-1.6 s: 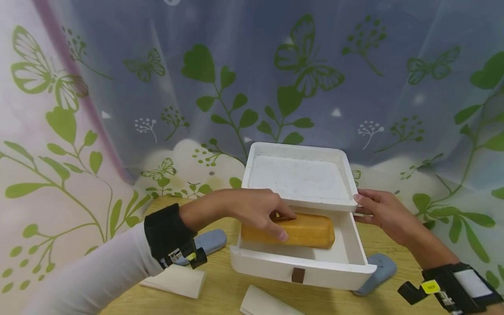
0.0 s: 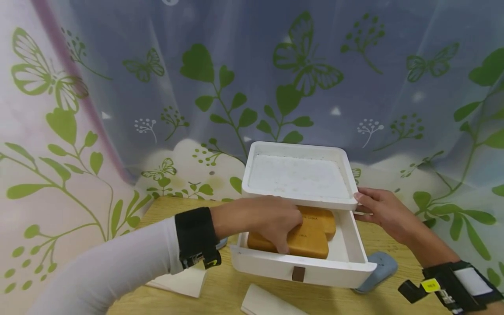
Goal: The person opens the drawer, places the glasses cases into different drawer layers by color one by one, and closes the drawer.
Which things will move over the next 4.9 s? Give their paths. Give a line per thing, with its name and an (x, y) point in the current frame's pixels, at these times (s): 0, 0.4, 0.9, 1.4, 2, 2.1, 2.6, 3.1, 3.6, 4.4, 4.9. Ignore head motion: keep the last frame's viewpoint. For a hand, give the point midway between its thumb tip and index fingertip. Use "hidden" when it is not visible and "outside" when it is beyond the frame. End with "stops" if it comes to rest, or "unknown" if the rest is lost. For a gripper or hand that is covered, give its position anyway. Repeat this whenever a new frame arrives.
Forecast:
left hand: (285, 238) (286, 239) (286, 238) (289, 237) (291, 239) (290, 239) (300, 234) (309, 241) (292, 280) (285, 281) (295, 283)

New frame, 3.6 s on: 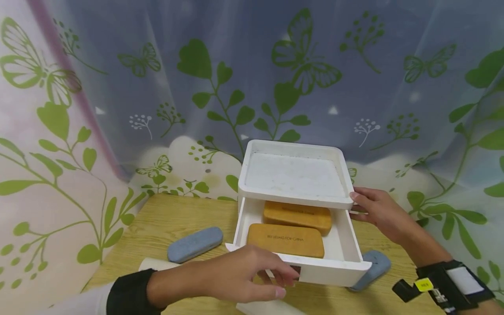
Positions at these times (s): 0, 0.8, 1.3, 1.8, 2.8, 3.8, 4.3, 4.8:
mustard-yellow glasses case: (285, 240) (285, 240) (285, 240) (285, 240) (287, 234) (287, 212) (286, 206) hidden
white drawer with brown pull tab: (298, 256) (298, 256) (298, 257) (298, 257) (298, 251) (296, 227) (296, 216) (295, 212)
left hand: (289, 279) (281, 280) (291, 282) (300, 273) (302, 267) (301, 235) (299, 223) (298, 216)

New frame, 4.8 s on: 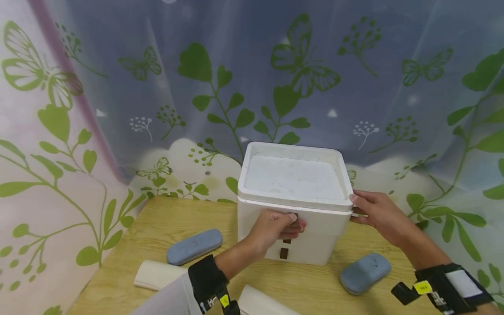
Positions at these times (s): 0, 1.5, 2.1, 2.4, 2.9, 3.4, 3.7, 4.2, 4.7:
white drawer with brown pull tab: (294, 242) (294, 242) (294, 242) (290, 237) (291, 239) (288, 243) (288, 247) (288, 251) (289, 255)
left hand: (297, 218) (283, 226) (283, 238) (289, 237) (290, 239) (289, 250) (289, 255) (289, 262) (289, 269)

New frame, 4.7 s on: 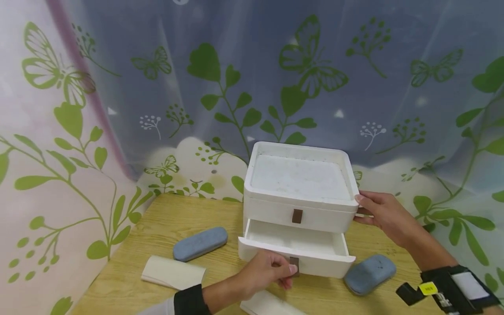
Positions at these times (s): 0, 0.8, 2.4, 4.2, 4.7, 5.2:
white drawer with brown pull tab: (296, 251) (296, 255) (296, 260) (303, 259) stops
cream-white glasses case: (271, 307) (271, 307) (271, 307) hidden (264, 296) (293, 287)
left hand: (294, 268) (293, 278) (291, 291) unknown

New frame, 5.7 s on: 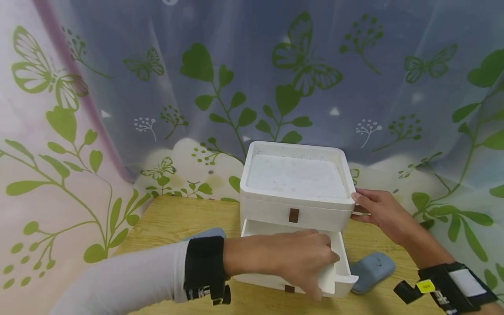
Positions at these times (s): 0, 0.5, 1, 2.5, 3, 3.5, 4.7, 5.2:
cream-white glasses case: (321, 278) (294, 254) (298, 260) (287, 238) stops
cream-white glasses case: (173, 276) (173, 276) (173, 276) (173, 276) (173, 276) (173, 276) (170, 277) (171, 260)
left hand: (320, 275) (313, 251) (311, 254) (295, 243) (228, 252) (193, 263) (182, 273) (184, 259)

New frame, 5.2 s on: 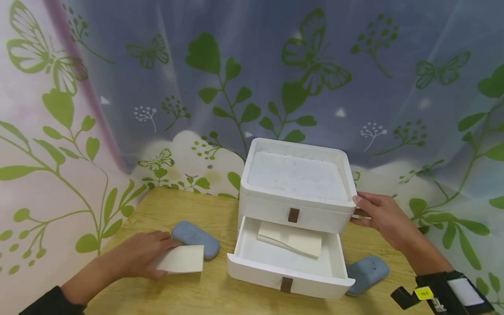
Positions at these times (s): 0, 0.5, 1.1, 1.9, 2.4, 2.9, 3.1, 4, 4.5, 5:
cream-white glasses case: (176, 259) (196, 232) (239, 230) (294, 233) (298, 248) (298, 256) (296, 260) stops
left hand: (180, 254) (196, 230) (233, 227) (280, 234) (282, 245) (281, 251) (280, 253) (280, 253) (285, 246) (292, 248)

